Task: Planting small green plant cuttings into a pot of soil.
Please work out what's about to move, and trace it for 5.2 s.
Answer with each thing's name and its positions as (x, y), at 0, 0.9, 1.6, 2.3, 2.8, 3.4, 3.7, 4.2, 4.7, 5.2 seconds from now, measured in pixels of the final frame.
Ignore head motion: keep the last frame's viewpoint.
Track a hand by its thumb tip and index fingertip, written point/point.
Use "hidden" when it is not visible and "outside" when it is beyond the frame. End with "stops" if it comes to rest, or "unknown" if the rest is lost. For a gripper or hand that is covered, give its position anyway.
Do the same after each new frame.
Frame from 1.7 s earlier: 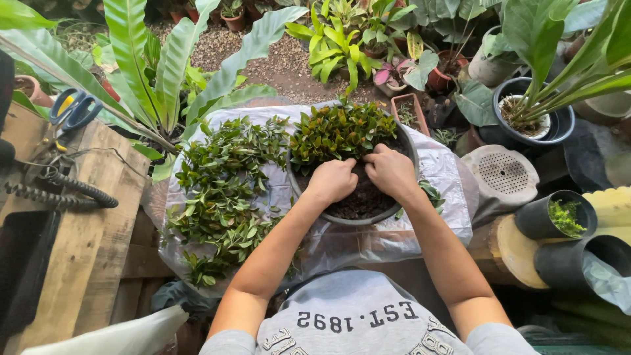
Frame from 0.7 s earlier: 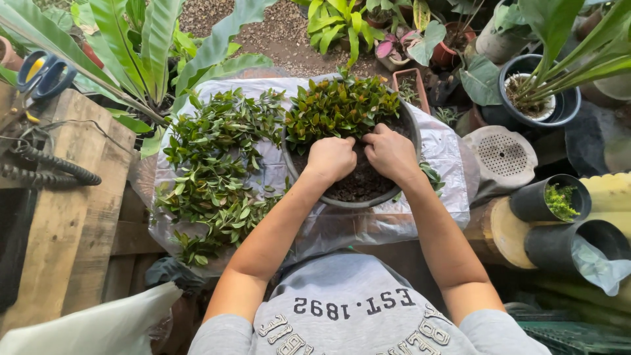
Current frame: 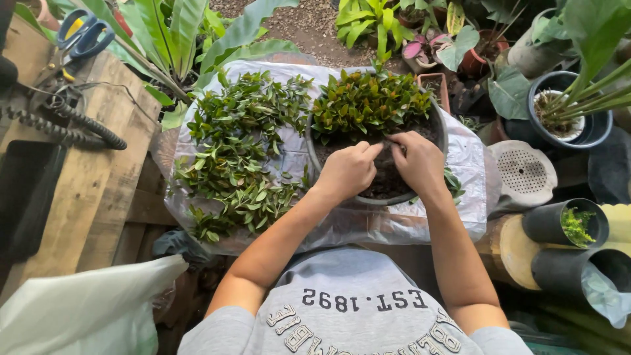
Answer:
small green plant cutting: hidden hidden hidden hidden (339, 161) (360, 149) (360, 148) (371, 160) stops
left hand: (372, 163)/(379, 148) (307, 135)/(306, 134) (269, 160)/(271, 149) (274, 172)/(268, 167) (336, 160)/(336, 151) (370, 160)/(366, 143) (362, 156)/(362, 150) (368, 168)/(375, 159) (374, 175)/(382, 165) (373, 168)/(375, 161)
right hand: (393, 146)/(390, 139) (368, 149)/(368, 138) (338, 155)/(335, 144) (350, 153)/(348, 143) (346, 158)/(348, 135) (373, 145)/(377, 142) (394, 135)/(393, 134) (391, 147)/(393, 143) (390, 161)/(391, 158) (459, 168)/(462, 163)

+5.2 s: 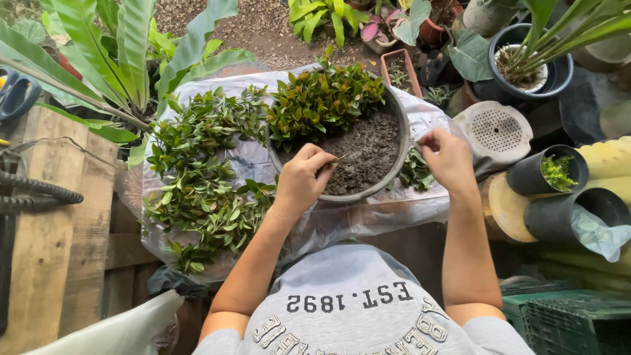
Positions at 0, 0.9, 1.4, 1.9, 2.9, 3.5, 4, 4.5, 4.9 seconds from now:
small green plant cutting: (330, 163) (345, 150) (374, 132) (355, 104) (341, 100) (345, 102) (349, 101) hidden hidden
left hand: (331, 167)/(332, 160) (343, 157)/(344, 140) (342, 149)/(342, 134) (332, 135)/(334, 120) (332, 133)/(331, 124) (331, 133)/(331, 120) (334, 137)/(337, 114) (334, 136)/(343, 106) (334, 138)/(341, 109)
right hand: (420, 146)/(422, 140) (357, 158)/(358, 147) (366, 139)/(370, 132) (356, 109)/(362, 101) (348, 107)/(347, 99) (351, 121)/(352, 102) (356, 126)/(351, 120) (355, 127)/(350, 123) (353, 131)/(346, 126)

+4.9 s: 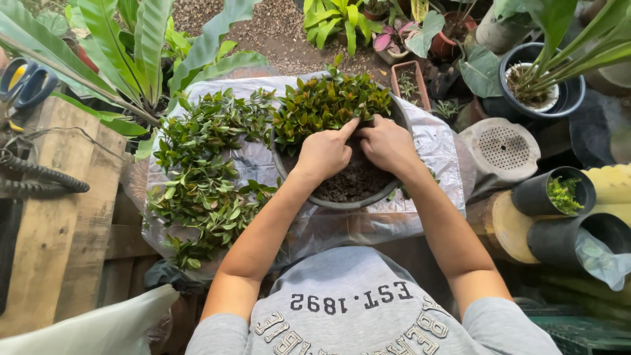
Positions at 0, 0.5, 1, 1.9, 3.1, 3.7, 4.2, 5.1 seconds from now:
left hand: (346, 147)/(354, 118) (353, 152)/(349, 147) (350, 148)/(346, 144) (350, 147)/(345, 144) (348, 142)/(345, 142) (351, 150)/(346, 144) (355, 158)/(351, 149) (247, 196)/(256, 174)
right hand: (365, 140)/(358, 136) (368, 135)/(363, 132) (363, 133)/(361, 131) (364, 135)/(361, 132) (358, 134)/(361, 136) (363, 134)/(357, 131) (363, 140)/(359, 136) (351, 156)/(340, 145)

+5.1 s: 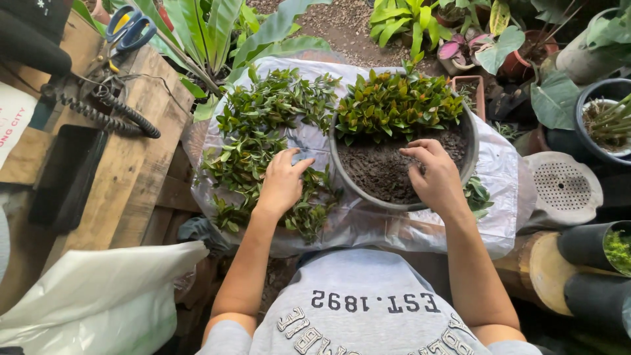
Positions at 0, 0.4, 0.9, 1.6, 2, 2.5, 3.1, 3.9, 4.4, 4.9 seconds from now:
small green plant cutting: hidden (306, 141) (370, 151) (385, 161) (394, 163) (398, 155) (399, 141) (412, 148) (470, 126) (451, 119)
left hand: (296, 179)/(310, 159) (314, 148)/(315, 140) (377, 158)/(380, 154) (395, 160)/(392, 157) (407, 162)/(404, 160) (409, 153)/(404, 151) (406, 151)/(405, 145) (414, 157)/(408, 149) (411, 159)/(420, 141) (410, 156)/(417, 129)
right hand: (413, 164)/(405, 150) (407, 166)/(398, 152) (394, 161)/(401, 148) (418, 168)/(415, 162) (417, 166)/(424, 166) (435, 171)/(440, 168) (477, 195)/(482, 185) (416, 165)/(423, 143) (462, 132)/(465, 126) (442, 127)/(446, 116)

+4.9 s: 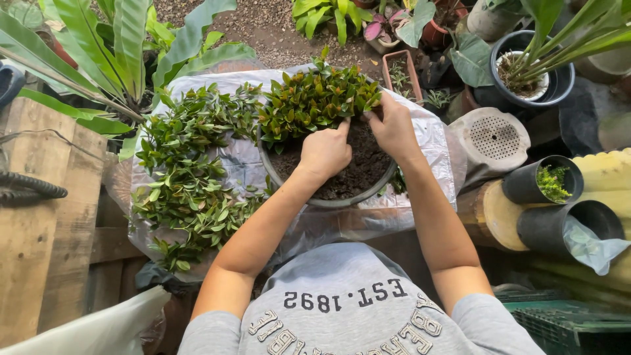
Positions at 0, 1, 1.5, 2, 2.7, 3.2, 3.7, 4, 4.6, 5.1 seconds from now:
left hand: (344, 146)/(345, 117) (343, 144)/(342, 127) (344, 144)/(342, 130) (344, 145)/(342, 137) (344, 145)/(345, 130) (344, 144)/(343, 136) (346, 143)/(346, 138) (347, 147)/(349, 129) (348, 148)/(347, 137) (348, 151)/(346, 134)
right hand: (365, 111)/(366, 100) (359, 114)/(362, 105) (361, 118)/(363, 107) (359, 120)/(362, 106) (373, 132)/(370, 127) (366, 135)/(369, 133) (363, 133)/(368, 132) (365, 136)/(364, 133) (365, 134)/(363, 132) (364, 139)/(358, 132)

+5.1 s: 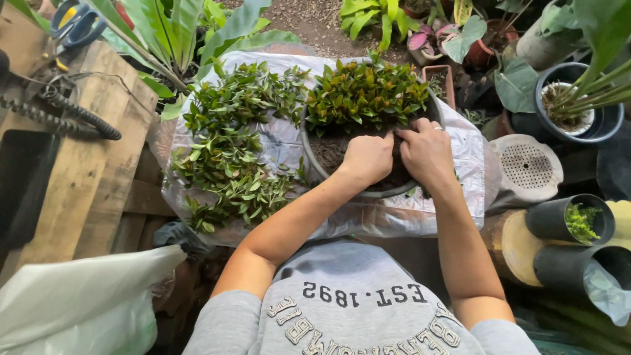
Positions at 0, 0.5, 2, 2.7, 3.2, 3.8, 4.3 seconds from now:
left hand: (385, 152)/(386, 135) (386, 160)/(383, 151) (352, 172)/(345, 167) (330, 167)/(328, 158) (314, 148)/(312, 137) (319, 158)/(320, 149) (354, 173)/(363, 154)
right hand: (405, 142)/(400, 134) (404, 144)/(399, 135) (357, 161)/(361, 156) (336, 158)/(330, 142) (325, 157)/(318, 144) (330, 162)/(323, 150) (406, 164)/(396, 150)

